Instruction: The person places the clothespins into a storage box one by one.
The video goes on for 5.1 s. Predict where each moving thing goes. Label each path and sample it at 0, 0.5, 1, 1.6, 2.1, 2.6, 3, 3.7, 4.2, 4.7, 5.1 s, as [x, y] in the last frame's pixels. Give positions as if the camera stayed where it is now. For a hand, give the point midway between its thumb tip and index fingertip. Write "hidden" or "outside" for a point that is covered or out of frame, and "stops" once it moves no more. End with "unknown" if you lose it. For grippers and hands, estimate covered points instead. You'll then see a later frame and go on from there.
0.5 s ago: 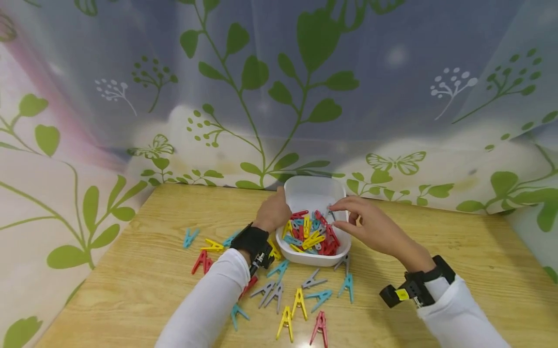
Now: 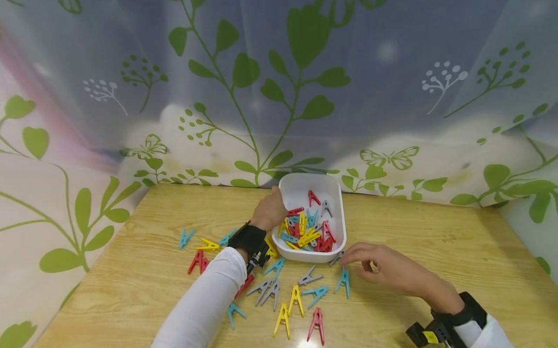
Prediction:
blue clothespin: [343, 281] [346, 289] [348, 290] [348, 271] [331, 216] [317, 212] stops
gray clothespin: [337, 258] [337, 258] [337, 258] [337, 258] [337, 258] [337, 258] [337, 258] [336, 261] [340, 247] [344, 233] [348, 221]
right hand: [343, 263] [338, 286] [335, 291] [332, 270] [318, 218] [329, 231] [339, 260] [336, 264] [340, 269] [341, 271] [334, 223]

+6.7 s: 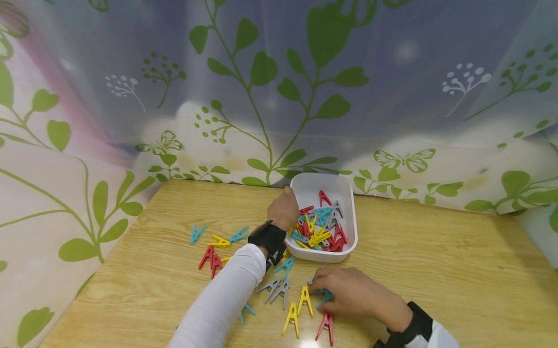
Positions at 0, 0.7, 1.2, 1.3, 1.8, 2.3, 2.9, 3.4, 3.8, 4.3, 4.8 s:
blue clothespin: [325, 294] [328, 281] [339, 207] [334, 203] [323, 214] hidden hidden hidden hidden hidden hidden
gray clothespin: [311, 281] [311, 281] [311, 281] [311, 281] [311, 281] [311, 281] [322, 280] [335, 250] [336, 208] [336, 211] hidden
right hand: [312, 295] [316, 280] [326, 208] [327, 204] [330, 222] [324, 272] [326, 276] [338, 248] [339, 205] [332, 244] [319, 327]

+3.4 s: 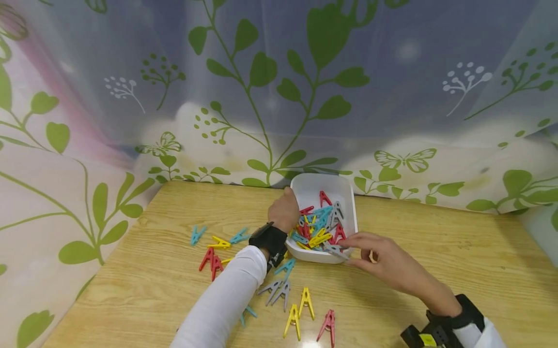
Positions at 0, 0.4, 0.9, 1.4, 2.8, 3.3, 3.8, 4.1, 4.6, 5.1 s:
gray clothespin: [336, 251] [337, 209] [337, 212] hidden hidden hidden hidden hidden hidden hidden
red clothespin: [327, 326] [327, 326] [327, 326] [332, 335] [333, 302] [333, 212] hidden hidden hidden hidden
yellow clothespin: [306, 302] [306, 302] [306, 302] [306, 302] [306, 302] [306, 302] [306, 302] [308, 307] [313, 309] [318, 311]
right hand: [339, 249] [340, 205] [333, 244] [321, 329] [318, 300] [324, 214] [321, 257] [309, 301] [302, 311] [306, 312]

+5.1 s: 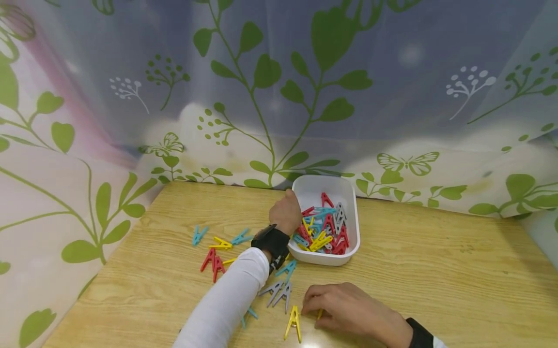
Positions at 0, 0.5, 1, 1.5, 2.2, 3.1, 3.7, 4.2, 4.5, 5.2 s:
yellow clothespin: [319, 313] [324, 307] [324, 251] [334, 207] [331, 224] stops
left hand: [293, 203] [293, 203] [293, 203] [293, 202] [293, 202] [293, 201] [227, 192] [188, 223] [201, 227] [204, 227]
right hand: [308, 314] [308, 307] [314, 252] [329, 205] [351, 199] [348, 205] stops

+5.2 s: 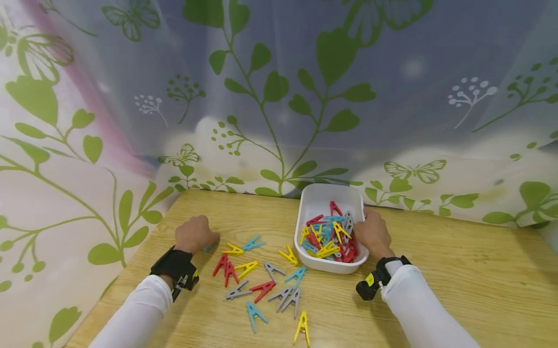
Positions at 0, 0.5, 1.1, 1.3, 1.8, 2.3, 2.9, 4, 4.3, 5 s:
blue clothespin: [208, 248] [261, 214] [326, 215] [326, 215] hidden hidden hidden hidden hidden hidden
blue clothespin: [253, 244] [253, 244] [253, 244] [253, 244] [253, 244] [250, 247] [258, 229] [325, 215] hidden hidden
left hand: [216, 233] [267, 205] [315, 192] [309, 192] [278, 207] [261, 236] [266, 224] [301, 196] [266, 207] [228, 240]

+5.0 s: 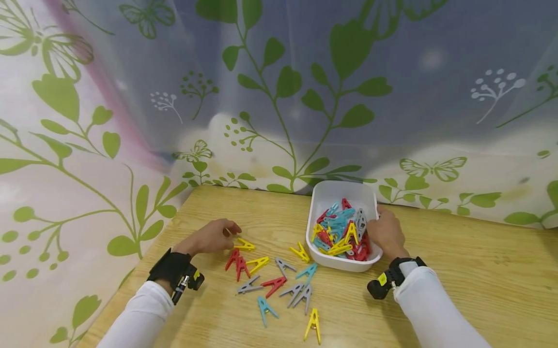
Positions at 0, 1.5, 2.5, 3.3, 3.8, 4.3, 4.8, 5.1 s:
yellow clothespin: [244, 245] [306, 201] [347, 216] stops
red clothespin: [233, 259] [233, 259] [233, 259] [233, 259] [234, 257] [235, 246] [296, 205] [335, 205]
left hand: [240, 235] [300, 205] [297, 204] [236, 253] [230, 263] [234, 249] [291, 211] [325, 208]

